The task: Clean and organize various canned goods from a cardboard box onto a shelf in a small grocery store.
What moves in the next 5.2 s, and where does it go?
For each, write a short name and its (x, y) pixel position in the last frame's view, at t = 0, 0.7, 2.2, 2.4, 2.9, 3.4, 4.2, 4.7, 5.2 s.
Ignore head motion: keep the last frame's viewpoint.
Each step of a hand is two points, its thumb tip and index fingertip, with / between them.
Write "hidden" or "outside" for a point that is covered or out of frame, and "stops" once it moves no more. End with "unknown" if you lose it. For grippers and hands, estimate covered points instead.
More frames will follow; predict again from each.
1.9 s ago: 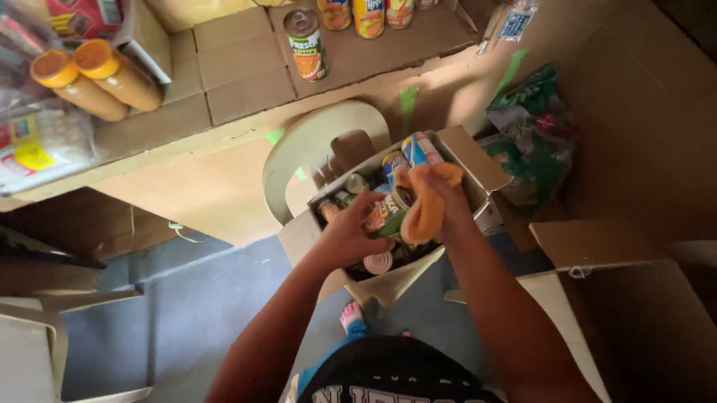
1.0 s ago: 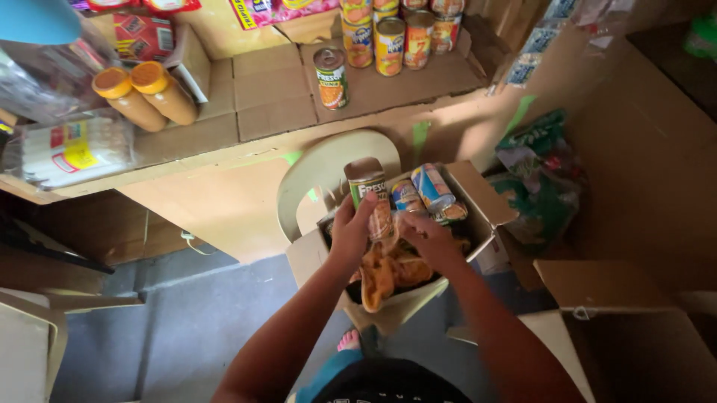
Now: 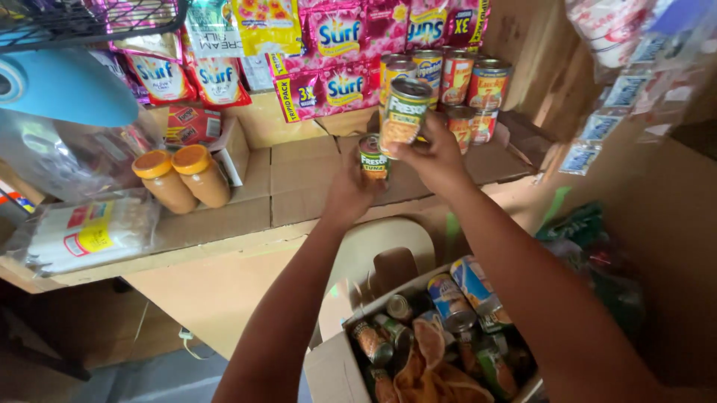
orange cleaning cloth: (431, 372) (431, 372) (431, 372) (431, 372) (431, 372) (441, 381) (452, 380) (448, 381) (483, 354)
green Fresca tuna can: (373, 160) (379, 163) (378, 125) (378, 124) (396, 142) hidden hidden hidden hidden
green Fresca tuna can: (404, 116) (378, 113) (375, 83) (375, 81) (394, 122) hidden hidden hidden hidden
green Fresca tuna can: (372, 344) (372, 344) (372, 344) (372, 344) (372, 344) (372, 344) (374, 344) (393, 350) (467, 382)
left hand: (385, 180)/(357, 144) (395, 180)/(362, 150) (377, 141)/(359, 122) (381, 141)/(362, 123) (410, 207)/(409, 192) outside/(448, 381) (412, 352)/(400, 338) (405, 356)/(394, 342) (465, 388)/(451, 354)
right hand: (395, 145)/(405, 109) (377, 143)/(378, 110) (384, 175)/(387, 141) (385, 177)/(389, 140) (444, 226)/(436, 213) (455, 373)/(454, 359) (462, 390)/(457, 369) (451, 392)/(459, 371) (493, 334)/(479, 331)

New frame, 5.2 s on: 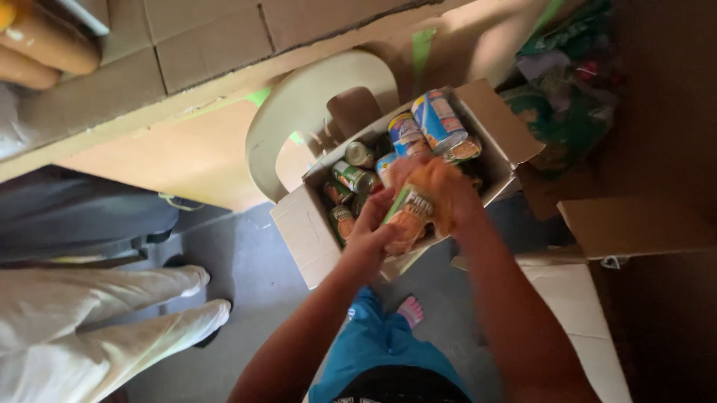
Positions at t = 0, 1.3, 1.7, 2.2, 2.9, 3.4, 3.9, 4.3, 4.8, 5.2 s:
orange cleaning cloth: (431, 188) (428, 200) (392, 211) (374, 197) (374, 197) (390, 191) (401, 209) (395, 218) (427, 179) (433, 179)
green Fresca tuna can: (408, 218) (415, 245) (338, 192) outside outside stops
green Fresca tuna can: (343, 222) (343, 222) (343, 222) (343, 222) (343, 222) (343, 222) (343, 222) (344, 222) (407, 211) (399, 204)
left hand: (401, 227)/(395, 190) (427, 252)/(415, 218) (374, 197)/(340, 170) outside (343, 129)/(339, 115) (384, 214)/(380, 200) (369, 199)/(375, 193) (357, 244)/(353, 212) (423, 241)/(394, 169) (430, 237)/(391, 174)
right hand: (448, 164)/(434, 160) (421, 182)/(407, 180) (401, 180)/(421, 156) (304, 39)/outside (367, 120)/(375, 109) (391, 209)/(395, 198) (400, 213)/(407, 189) (394, 225)/(400, 202) (401, 196)/(399, 189) (427, 190)/(422, 178)

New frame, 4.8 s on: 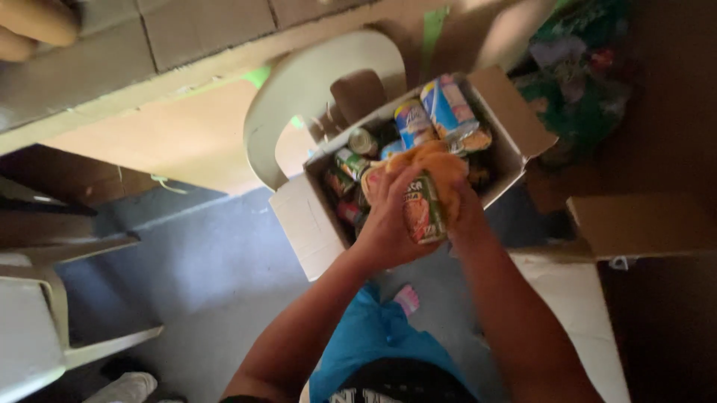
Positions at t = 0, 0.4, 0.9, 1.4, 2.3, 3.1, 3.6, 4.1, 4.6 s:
orange cleaning cloth: (437, 174) (447, 174) (460, 168) (439, 197) (426, 183) (381, 200) stops
green Fresca tuna can: (422, 208) (412, 202) (426, 218) (396, 198) (375, 190) outside outside outside outside
left hand: (437, 238)/(408, 165) (444, 234)/(401, 169) (440, 245)/(419, 185) (400, 221)/(394, 174) (367, 172)/(364, 148) outside outside outside outside
right hand: (411, 191)/(408, 184) (439, 185)/(434, 173) (457, 175)/(459, 139) (431, 213)/(418, 200) (424, 176)/(422, 161) outside outside outside outside

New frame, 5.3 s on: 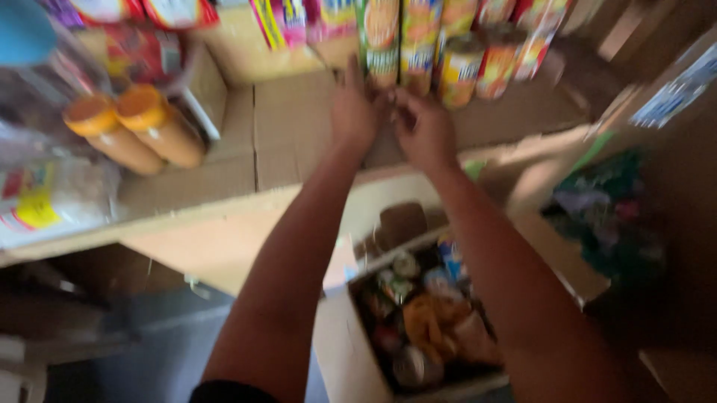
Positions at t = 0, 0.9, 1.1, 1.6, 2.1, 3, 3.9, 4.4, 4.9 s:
orange cleaning cloth: (443, 327) (450, 338) (456, 341) (463, 340) (466, 334) (464, 338) (477, 316) (482, 305) (507, 344)
red Lucky 7 can: hidden hidden hidden hidden hidden hidden (457, 324) (455, 339) (512, 320)
left hand: (385, 91)/(350, 50) (387, 350)/(384, 336) (388, 350)/(386, 336) (432, 353)/(423, 342) (400, 303)/(397, 298) (414, 304)/(424, 294) (466, 309)/(446, 274) (464, 330)/(442, 256) (518, 334)/(485, 272)
right hand: (396, 113)/(393, 90) (428, 358)/(426, 332) (431, 351)/(431, 340) (441, 359)/(450, 337) (446, 346)/(453, 336) (439, 334)/(439, 319) (471, 288)/(463, 294) (465, 297)/(463, 291) (514, 276)/(482, 264)

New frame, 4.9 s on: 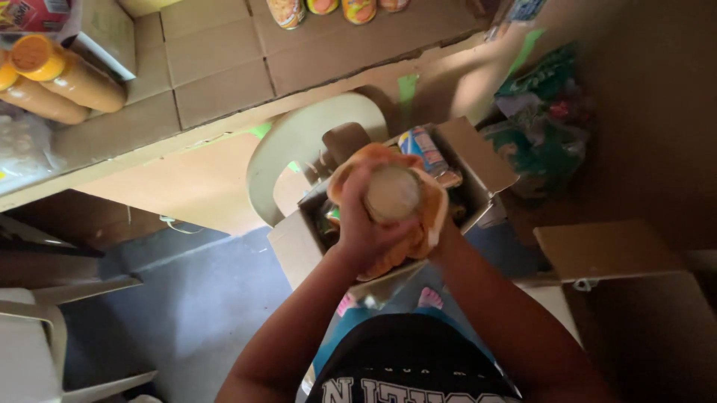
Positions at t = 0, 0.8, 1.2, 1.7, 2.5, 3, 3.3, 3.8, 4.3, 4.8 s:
orange cleaning cloth: (412, 224) (425, 242) (415, 220) (415, 220) (415, 220) (415, 220) (415, 220) (416, 224) (406, 230) (401, 239)
red Lucky 7 can: (391, 196) (435, 185) (424, 109) outside outside outside stops
left hand: (414, 212)/(372, 158) (454, 198)/(414, 155) (440, 116)/(408, 72) outside outside (450, 28)/(454, 4) (386, 175)/(386, 173) (356, 257)/(352, 241) (352, 258)/(354, 258) (361, 253)/(358, 258)
right hand: (422, 166)/(396, 159) (425, 176)/(411, 190) (436, 160)/(441, 122) (476, 39)/outside (465, 32)/outside (457, 78)/(471, 38) (397, 190)/(394, 177) (377, 250)/(367, 239) (414, 254)/(403, 229) (396, 262)/(405, 258)

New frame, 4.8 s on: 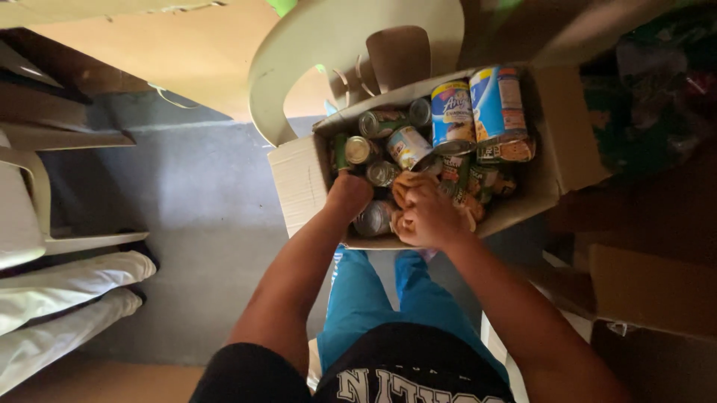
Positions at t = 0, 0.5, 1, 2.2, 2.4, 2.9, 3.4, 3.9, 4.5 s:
orange cleaning cloth: (412, 196) (412, 207) (441, 163) (459, 207) (456, 188) (447, 201) (464, 161) (458, 181) (458, 181)
red Lucky 7 can: hidden (357, 191) (411, 184) (420, 224) (423, 238) (415, 206) (421, 157) (529, 88) outside
left hand: (361, 193)/(356, 196) (343, 206)/(350, 181) (413, 183)/(414, 152) (436, 262)/(429, 185) (439, 263)/(431, 184) (444, 250)/(420, 165) (448, 177)/(411, 131) (550, 121)/(525, 24) unknown
right hand: (399, 223)/(411, 221) (396, 223)/(403, 213) (448, 170)/(438, 146) (455, 269)/(458, 232) (459, 261)/(456, 225) (468, 233)/(471, 210) (516, 155)/(482, 125) (535, 121)/(551, 77) outside

